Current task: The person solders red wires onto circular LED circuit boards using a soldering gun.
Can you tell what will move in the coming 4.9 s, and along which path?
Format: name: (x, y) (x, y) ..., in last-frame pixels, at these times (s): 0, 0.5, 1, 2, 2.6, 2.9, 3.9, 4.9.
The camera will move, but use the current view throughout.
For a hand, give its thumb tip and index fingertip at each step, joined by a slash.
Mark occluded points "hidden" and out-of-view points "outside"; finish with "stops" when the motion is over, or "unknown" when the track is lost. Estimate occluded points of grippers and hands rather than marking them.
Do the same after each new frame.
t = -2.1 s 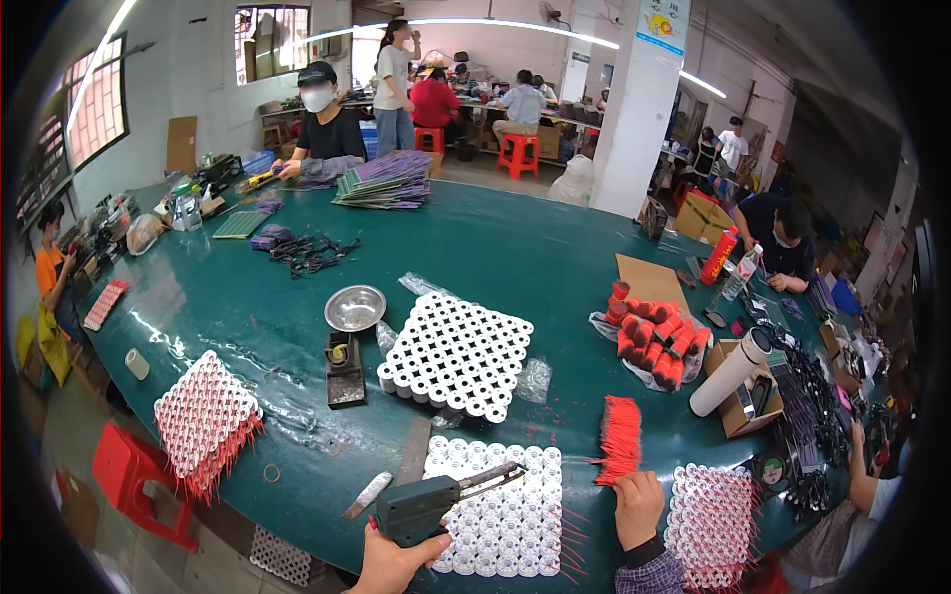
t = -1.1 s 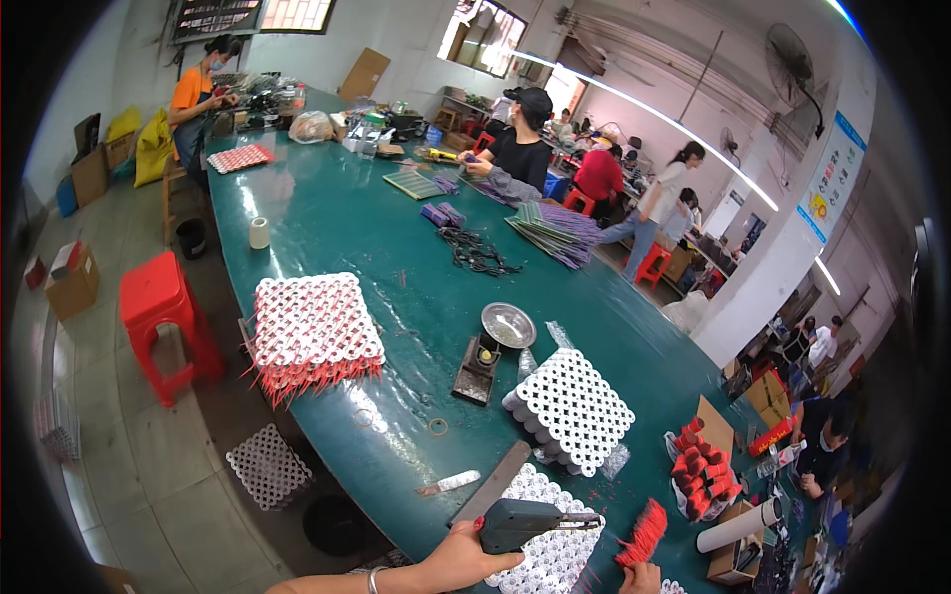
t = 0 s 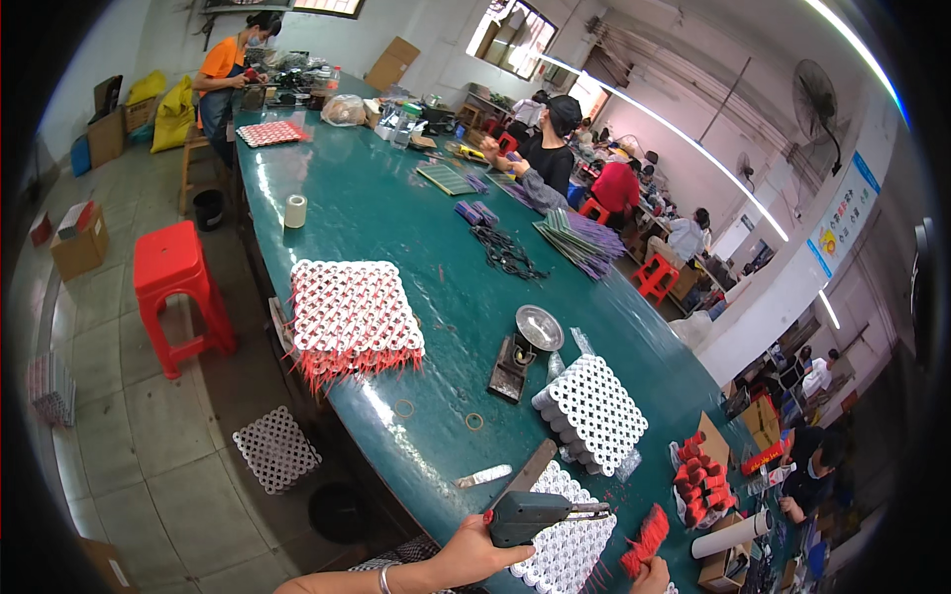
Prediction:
dark green soldering gun: (536, 512) (534, 517) (538, 513) (561, 504) (568, 498) (559, 494) (546, 535) (538, 531)
left hand: (533, 551)/(530, 532) (531, 554)/(527, 539) (538, 547)/(534, 532) (557, 541)/(555, 524) (564, 536)/(567, 511) (560, 528)/(552, 502) (543, 553)/(544, 540) (539, 548)/(541, 533)
right hand: (644, 566)/(646, 561) (630, 582)/(632, 584) outside outside outside (610, 585)/(612, 584) (588, 564)/(597, 550) (595, 561)/(603, 549)

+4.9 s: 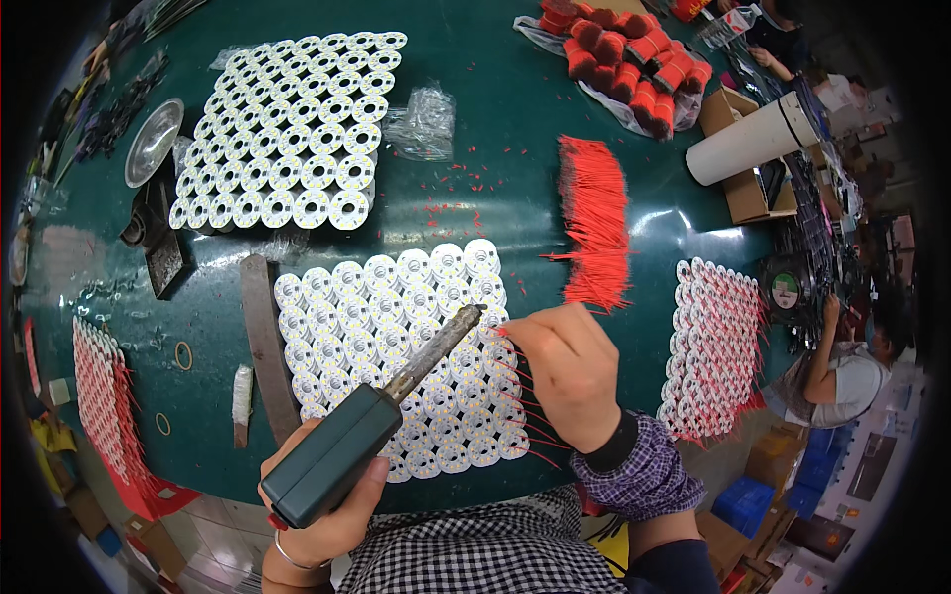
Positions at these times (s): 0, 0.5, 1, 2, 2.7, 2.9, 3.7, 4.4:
dark green soldering gun: (351, 435) (394, 412) (399, 411) (401, 408) (356, 421) (329, 433) (383, 393) (354, 410)
small bunch of red wires: (501, 333) (501, 325) (502, 322) (503, 324) (508, 325) (518, 300) (487, 301) (485, 302)
left hand: (377, 460)/(359, 432) (407, 443)/(394, 425) (407, 442)/(397, 430) (410, 441)/(397, 424) (383, 453)/(367, 422) (365, 459)/(342, 423) (395, 424)/(379, 405) (383, 436)/(367, 413)
right hand: (523, 347)/(515, 326) (526, 343)/(516, 317) (528, 342)/(515, 316) (523, 342)/(516, 318) (529, 341)/(522, 317) (544, 323)/(533, 297) (513, 315)/(500, 296) (515, 321)/(501, 297)

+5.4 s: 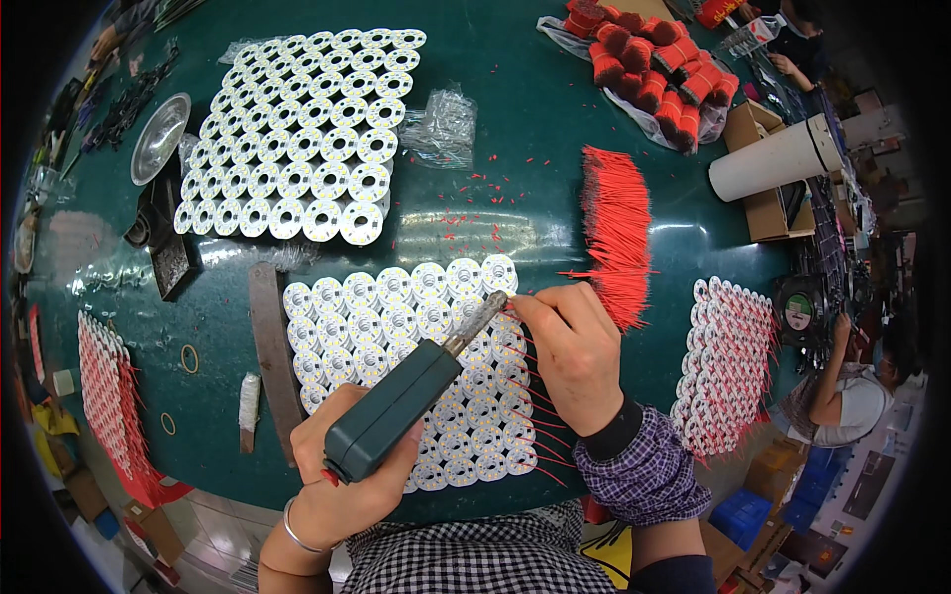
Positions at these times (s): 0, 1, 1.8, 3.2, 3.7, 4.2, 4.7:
dark green soldering gun: (409, 392) (381, 375) (397, 368) (405, 349) (362, 364) (355, 365) (373, 356)
small bunch of red wires: (510, 306) (500, 289) (498, 284) (509, 274) (511, 271) (483, 276) (480, 274)
left hand: (415, 428)/(402, 413) (388, 417)/(377, 393) (402, 406)/(383, 400) (414, 389)/(400, 380) (389, 402)/(373, 373) (372, 406)/(354, 377) (385, 397)/(370, 379)
right hand: (531, 320)/(524, 301) (522, 300)/(516, 288) (522, 299)/(514, 283) (527, 282)/(523, 273) (529, 286)/(525, 274) (502, 288)/(499, 281) (495, 280)/(493, 276)

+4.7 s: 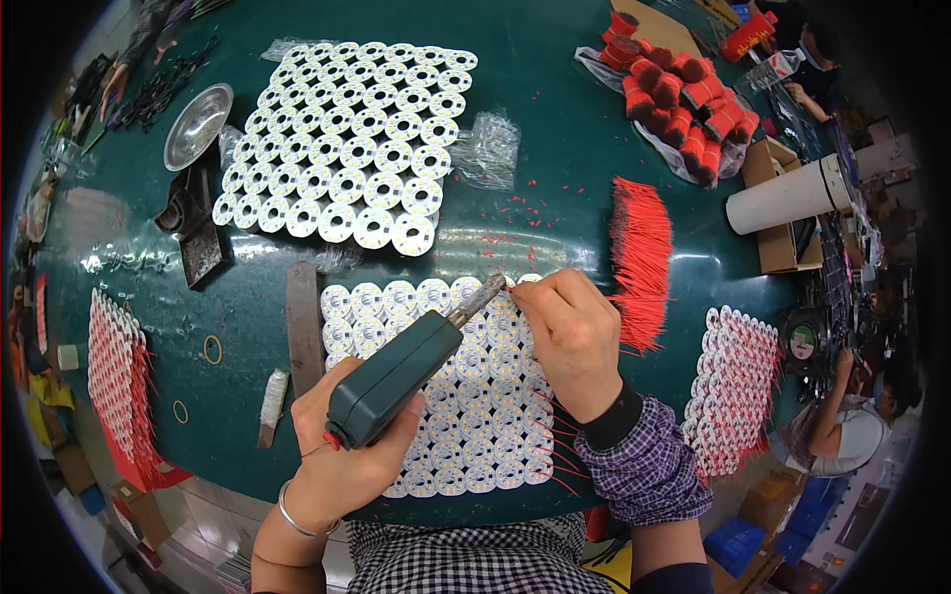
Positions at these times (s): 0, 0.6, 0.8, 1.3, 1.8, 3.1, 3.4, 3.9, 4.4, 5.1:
dark green soldering gun: (410, 362) (390, 370) (395, 367) (409, 363) (396, 369) (394, 374) (389, 380) (399, 379) (332, 390) (281, 399)
left hand: (418, 402)/(406, 384) (407, 406)/(396, 387) (409, 407)/(397, 384) (418, 401)/(407, 383) (413, 406)/(402, 387) (411, 409)/(400, 389) (406, 417)/(391, 396) (412, 415)/(399, 397) (375, 440)/(349, 402) (317, 461)/(317, 426)
right hand: (525, 298)/(525, 294) (525, 300)/(524, 294) (528, 301)/(524, 293) (528, 309)/(521, 291) (525, 306)/(522, 291) (530, 312)/(522, 290) (522, 306)/(520, 294) (519, 310)/(513, 297) (530, 315)/(523, 299) (649, 279)/(654, 271)

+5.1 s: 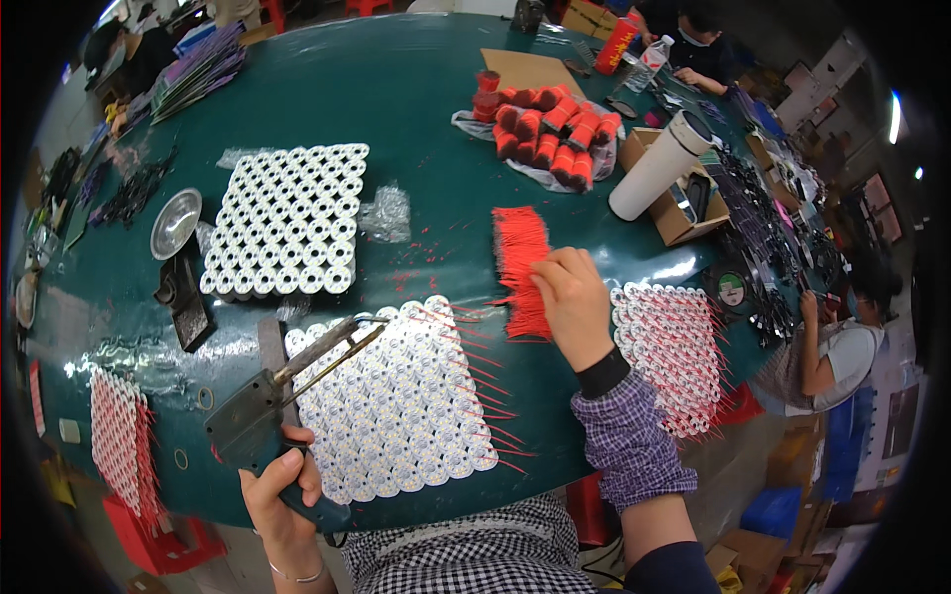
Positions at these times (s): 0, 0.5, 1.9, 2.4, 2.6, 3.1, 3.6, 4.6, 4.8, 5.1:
dark green soldering gun: (259, 410) (253, 421) (271, 462) (301, 501) (316, 502) (352, 521) (387, 526) (384, 532) stops
small bunch of red wires: hidden hidden hidden (515, 378) (485, 416) (460, 459) stops
left hand: (288, 456)/(288, 434) (275, 456)/(277, 433) (313, 500)/(307, 475) (337, 538)/(322, 501) (347, 538)/(333, 503) (383, 550)/(362, 521) (405, 548)/(392, 536) (400, 552)/(390, 543) stops
right hand: (537, 278)/(538, 271) (527, 271)/(527, 271) (556, 358)/(562, 362) (534, 389)/(521, 380) (515, 429)/(492, 418) (485, 467)/(469, 456) (490, 470)/(476, 452) (486, 469)/(473, 453) (489, 468)/(475, 452) (486, 474)/(471, 460)

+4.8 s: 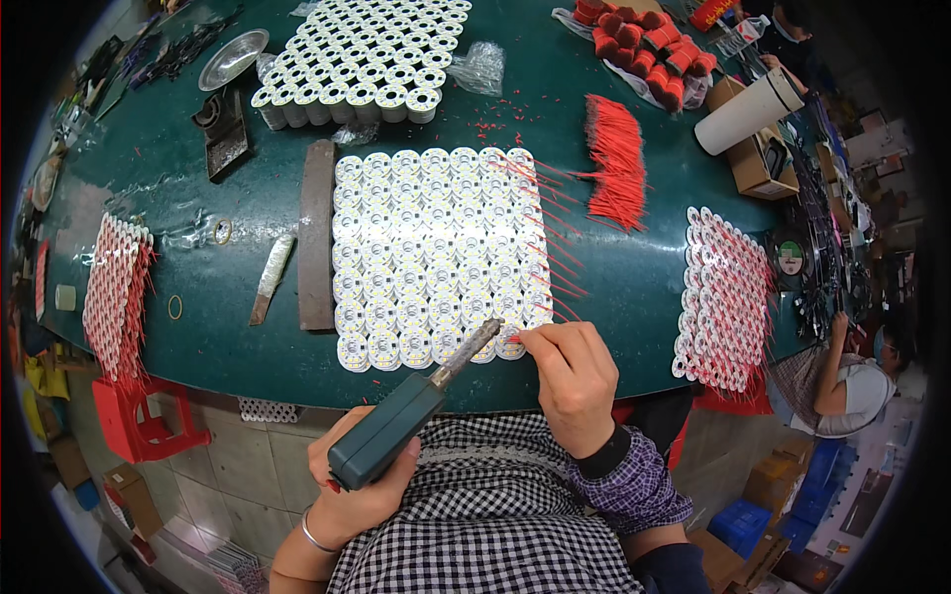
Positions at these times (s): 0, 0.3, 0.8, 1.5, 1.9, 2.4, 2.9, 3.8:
dark green soldering gun: (401, 414) (396, 420) (404, 423) (381, 429) (377, 417) (395, 405) (394, 409) (404, 395)
small bunch of red wires: (514, 339) (509, 344) (509, 343) (508, 344) (517, 330) (506, 318) (507, 318) (516, 306)
left hand: (413, 447)/(405, 428) (409, 449)/(400, 429) (416, 452)/(403, 428) (404, 458)/(393, 434) (399, 444)/(385, 415) (409, 428)/(397, 403) (409, 431)/(399, 413) (418, 420)/(407, 392)
right hand: (540, 360)/(532, 332) (535, 366)/(526, 341) (533, 364)/(526, 339) (530, 364)/(525, 341) (538, 347)/(532, 327) (533, 333)/(522, 314) (534, 335)/(522, 314) (535, 322)/(530, 303)

